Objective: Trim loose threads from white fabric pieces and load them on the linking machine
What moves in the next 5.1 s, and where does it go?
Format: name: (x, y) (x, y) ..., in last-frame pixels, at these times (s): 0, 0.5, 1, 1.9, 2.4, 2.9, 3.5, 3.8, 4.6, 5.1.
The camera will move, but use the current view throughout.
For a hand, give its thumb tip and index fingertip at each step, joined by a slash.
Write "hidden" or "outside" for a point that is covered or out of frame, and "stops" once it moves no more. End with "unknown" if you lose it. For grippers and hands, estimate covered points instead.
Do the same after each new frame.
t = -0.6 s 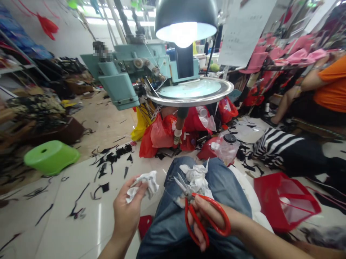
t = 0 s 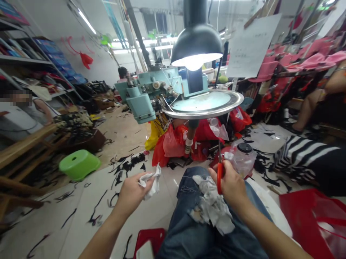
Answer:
red-handled scissors: (220, 170) (186, 217) (280, 193) (268, 185) (230, 191) (233, 204) (237, 223) (247, 229) (237, 227) (237, 202)
tangled pile of white fabric pieces: (212, 205) (212, 205) (212, 205) (212, 205) (213, 220) (213, 215) (213, 215) (213, 215) (213, 215) (218, 205)
small bunch of white fabric pieces: (151, 181) (155, 176) (128, 180) (150, 204) (196, 193) (196, 193) (191, 200) (189, 198) (172, 204) (208, 221)
left hand: (154, 178)/(153, 177) (147, 179)/(158, 171) (130, 175)/(129, 175) (164, 191)/(160, 190) (203, 194)/(202, 198) (204, 195)/(201, 195) (203, 200)/(199, 203) (195, 193)/(192, 195) (176, 192)/(173, 190) (208, 224)/(206, 211)
right hand: (208, 173)/(216, 173) (186, 205)/(176, 241) (263, 187)/(270, 188) (254, 187)/(260, 180) (221, 196)/(224, 191) unknown

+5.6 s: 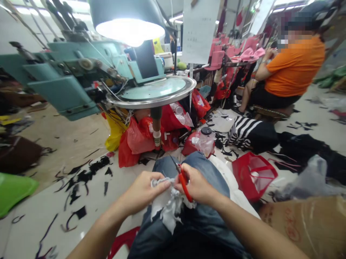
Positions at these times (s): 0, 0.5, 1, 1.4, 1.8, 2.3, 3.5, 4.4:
red-handled scissors: (182, 179) (186, 212) (185, 206) (197, 216) (197, 199) (193, 159) (178, 77) (200, 167)
tangled pile of white fabric pieces: (174, 207) (179, 195) stops
small bunch of white fabric pieces: (161, 189) (157, 193) (157, 195) (154, 191) (157, 191) (168, 164) (153, 82) (153, 82)
left hand: (172, 182)/(167, 190) (163, 180)/(162, 186) (164, 182)/(163, 190) (159, 179)/(158, 186) (163, 178)/(162, 183) (162, 155)/(165, 156) (108, 157)/(121, 152) (157, 182)/(156, 182)
right hand: (176, 187)/(181, 179) (187, 199)/(183, 240) (183, 191)/(176, 225) (186, 216)/(196, 219) (193, 213)/(201, 195) (181, 164)/(189, 159) (172, 79)/(175, 72) (198, 172)/(203, 168)

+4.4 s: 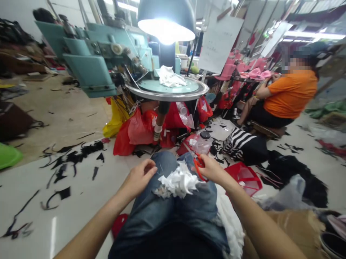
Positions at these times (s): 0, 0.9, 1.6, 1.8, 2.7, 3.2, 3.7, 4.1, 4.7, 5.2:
red-handled scissors: (198, 164) (216, 174) (211, 172) (193, 181) (203, 181) (174, 203) (174, 189) (188, 195) (188, 202) (182, 157)
tangled pile of white fabric pieces: (177, 182) (182, 180) (178, 179) (177, 176) (175, 180) (181, 176) (182, 174) (182, 174) (178, 179) (177, 178)
small bunch of white fabric pieces: hidden hidden hidden hidden hidden (161, 165) (159, 169) (134, 167) (176, 157) (174, 156)
left hand: (158, 170)/(156, 170) (160, 172)/(159, 166) (149, 171)/(146, 167) (164, 186)/(165, 183) (165, 165)/(169, 164) (155, 168)/(159, 166) (149, 172)/(156, 169) (134, 159)/(134, 158) (173, 160)/(177, 159) (169, 148)/(168, 150)
right hand: (195, 169)/(200, 166) (210, 174)/(213, 171) (205, 172)/(209, 166) (189, 180)/(191, 175) (192, 181)/(195, 179) (173, 189)/(164, 219) (170, 175)/(164, 198) (180, 187)/(177, 206) (181, 207)/(179, 209) (173, 161)/(179, 157)

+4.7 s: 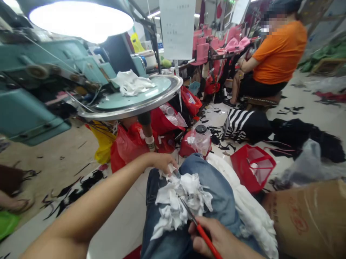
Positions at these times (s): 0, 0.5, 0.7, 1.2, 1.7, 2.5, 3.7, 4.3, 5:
red-handled scissors: (200, 229) (176, 174) (176, 178) (183, 176) (179, 170) (179, 173) (174, 221) (178, 186) (187, 215)
tangled pile of white fabric pieces: (181, 201) (175, 209) (172, 215) (177, 217) (181, 219) (182, 216) (191, 197) stops
small bunch of white fabric pieces: (172, 170) (168, 174) (166, 175) (159, 181) (158, 176) (155, 176) (143, 196) (149, 201) (129, 196)
left hand: (171, 176)/(175, 172) (158, 169)/(159, 170) (139, 165)/(142, 162) (166, 192)/(161, 195) (158, 181)/(160, 188) (133, 178)/(126, 167) (154, 202)/(149, 193) (154, 210)/(153, 184) (134, 201)/(134, 183)
right hand: (191, 244)/(192, 239) (167, 184)/(174, 175) (164, 189)/(169, 183) (167, 185)/(176, 177) (165, 183)/(173, 172) (170, 184)/(172, 176) (169, 201)/(165, 244) (165, 195)/(170, 188) (180, 204)/(173, 235)

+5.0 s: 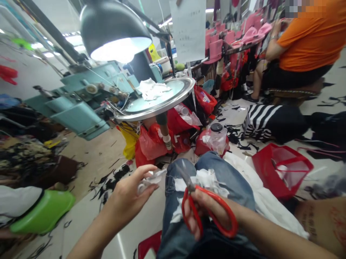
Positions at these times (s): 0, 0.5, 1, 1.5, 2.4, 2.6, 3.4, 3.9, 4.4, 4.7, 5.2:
red-handled scissors: (199, 200) (205, 181) (184, 184) (179, 199) (199, 213) (214, 195) (216, 185) (193, 182) (212, 213) (216, 213) (209, 207)
tangled pile of white fabric pieces: (200, 186) (200, 186) (188, 201) (190, 188) (182, 202) (182, 202) (185, 197) (186, 202) (195, 190) stops
small bunch of white fabric pieces: (151, 179) (145, 184) (148, 189) (169, 210) (164, 225) (149, 219) (161, 199) (165, 204) (179, 200) (176, 203) (165, 210)
left hand: (155, 184)/(155, 170) (152, 187)/(150, 175) (149, 190)/(151, 182) (176, 191)/(179, 200) (165, 219)/(163, 226) (148, 216)/(146, 222) (165, 198)/(166, 199) (174, 199)/(170, 190) (178, 196)/(177, 191) (176, 201)/(174, 205) (167, 205)/(163, 210)
right hand: (192, 189)/(187, 215) (202, 167)/(198, 188) (187, 190)/(183, 182) (174, 203)/(181, 197) (187, 211)/(207, 233) (200, 201)/(218, 216) (202, 189)/(206, 187) (190, 185)/(192, 183) (202, 220)/(212, 218) (207, 218)/(222, 226) (197, 211)/(212, 218)

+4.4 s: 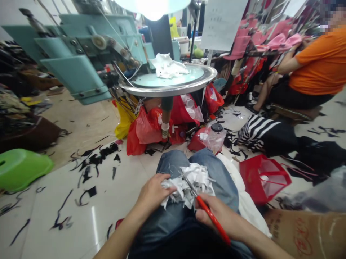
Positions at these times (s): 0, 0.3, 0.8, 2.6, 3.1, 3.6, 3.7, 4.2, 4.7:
red-handled scissors: (204, 206) (208, 207) (203, 201) hidden hidden (234, 189) (238, 191) (211, 191) (195, 198)
tangled pile of white fabric pieces: (191, 184) (191, 184) (191, 184) (191, 184) (191, 184) (191, 184) (191, 184) (189, 189) (183, 183)
small bunch of white fabric pieces: (169, 189) (165, 191) (154, 195) (146, 47) (157, 56) (165, 62) stops
left hand: (170, 185)/(168, 179) (167, 188)/(164, 192) (159, 191)/(153, 195) (166, 31)/(160, 40) (187, 63)/(180, 60) (172, 91)/(173, 73) (165, 141)/(167, 131) (173, 192)/(170, 194) (152, 190)/(150, 188)
right hand: (195, 211)/(202, 211) (200, 211)/(211, 220) (191, 202)/(203, 212) unknown

